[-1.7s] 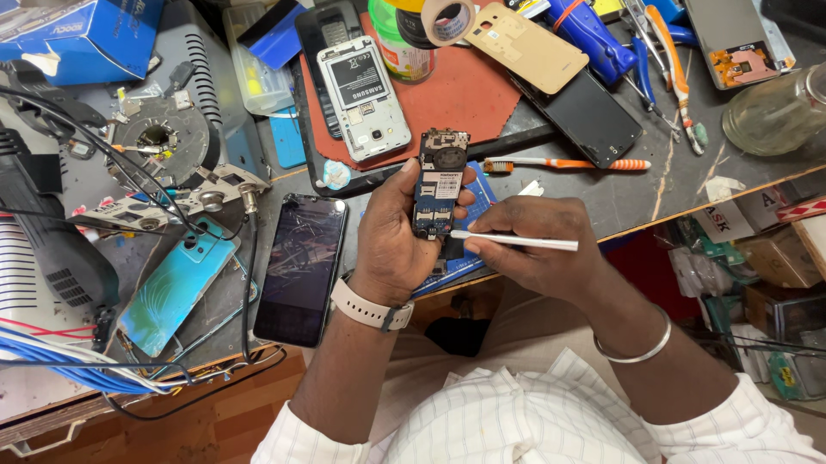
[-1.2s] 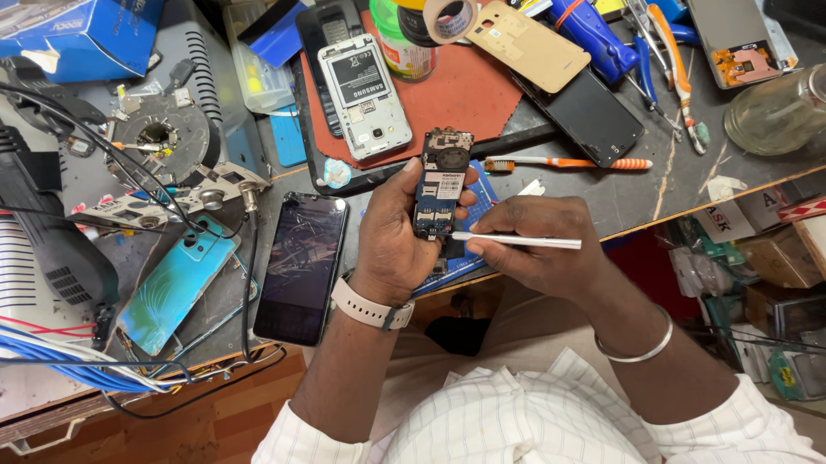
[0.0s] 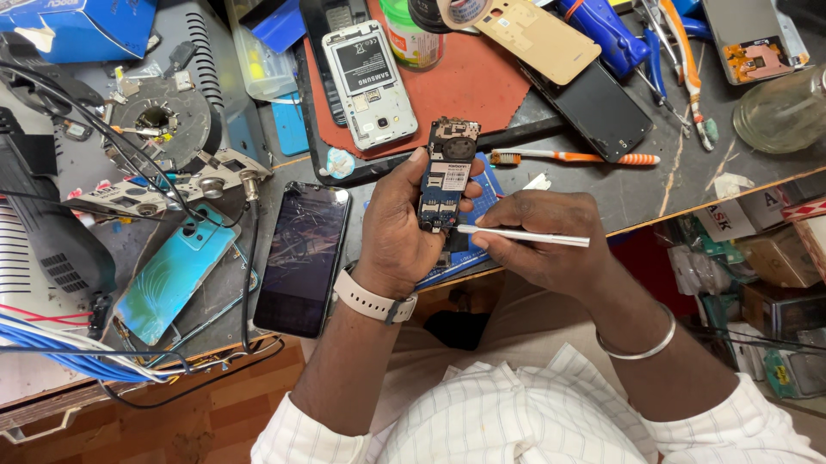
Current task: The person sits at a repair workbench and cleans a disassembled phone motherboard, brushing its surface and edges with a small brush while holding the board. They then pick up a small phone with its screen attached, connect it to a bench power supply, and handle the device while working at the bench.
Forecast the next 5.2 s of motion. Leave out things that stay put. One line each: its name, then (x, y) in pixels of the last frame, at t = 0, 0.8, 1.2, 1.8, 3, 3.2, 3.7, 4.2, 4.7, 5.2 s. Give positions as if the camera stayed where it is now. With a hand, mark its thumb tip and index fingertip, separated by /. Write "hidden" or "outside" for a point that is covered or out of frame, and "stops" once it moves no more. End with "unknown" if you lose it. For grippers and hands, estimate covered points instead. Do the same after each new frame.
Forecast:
slim silver pen-like cleaning tool: (520, 235) (521, 237) (520, 235) (521, 238) (517, 241) (516, 239) (516, 236) (520, 236) (517, 234) (594, 245)
left hand: (413, 151)/(460, 145) (409, 148)/(458, 143) (410, 149)/(458, 145) (408, 146)/(454, 144) (408, 147)/(454, 144) (408, 148)/(455, 144) (408, 148)/(454, 142) (408, 148)/(453, 143) (406, 149)/(453, 144) (416, 178)/(453, 130)
right hand: (477, 239)/(488, 225) (476, 241)/(487, 227) (476, 241)/(487, 225) (476, 241)/(487, 225) (474, 243)/(486, 226) (473, 241)/(484, 225) (475, 239)/(486, 222) (474, 238)/(485, 222) (477, 238)/(488, 224) (554, 224)/(553, 186)

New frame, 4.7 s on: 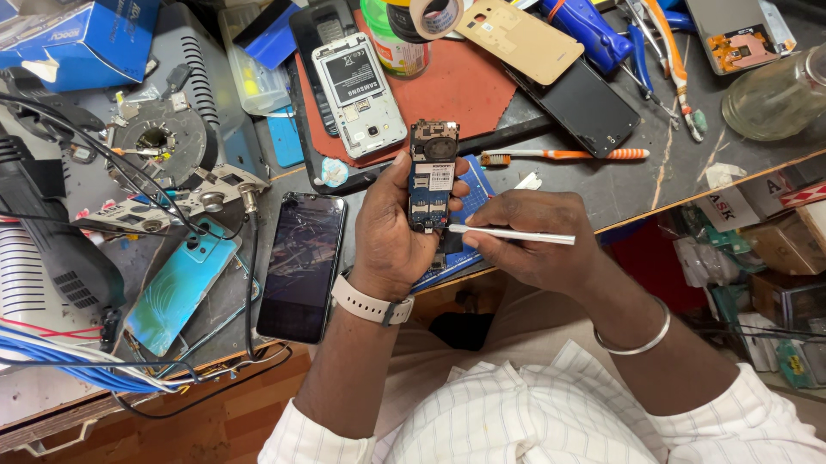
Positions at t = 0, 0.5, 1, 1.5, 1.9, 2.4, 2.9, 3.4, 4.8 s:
blue phone motherboard with white label: (431, 177) (447, 177) (653, 313) outside outside outside (583, 288) (428, 137) (448, 154)
slim silver pen-like cleaning tool: (508, 233) (582, 240) outside outside outside outside outside (528, 175) (515, 188)
left hand: (397, 155)/(443, 148) (403, 184)/(438, 135) (609, 312)/(687, 267) outside outside outside (510, 290)/(587, 234) (405, 123)/(428, 101) (432, 139)/(456, 118)
right hand: (469, 239)/(479, 225) (542, 222)/(540, 185) (633, 402)/(767, 386) outside outside outside (814, 446)/outside (531, 186)/(520, 170) (515, 198)/(516, 187)

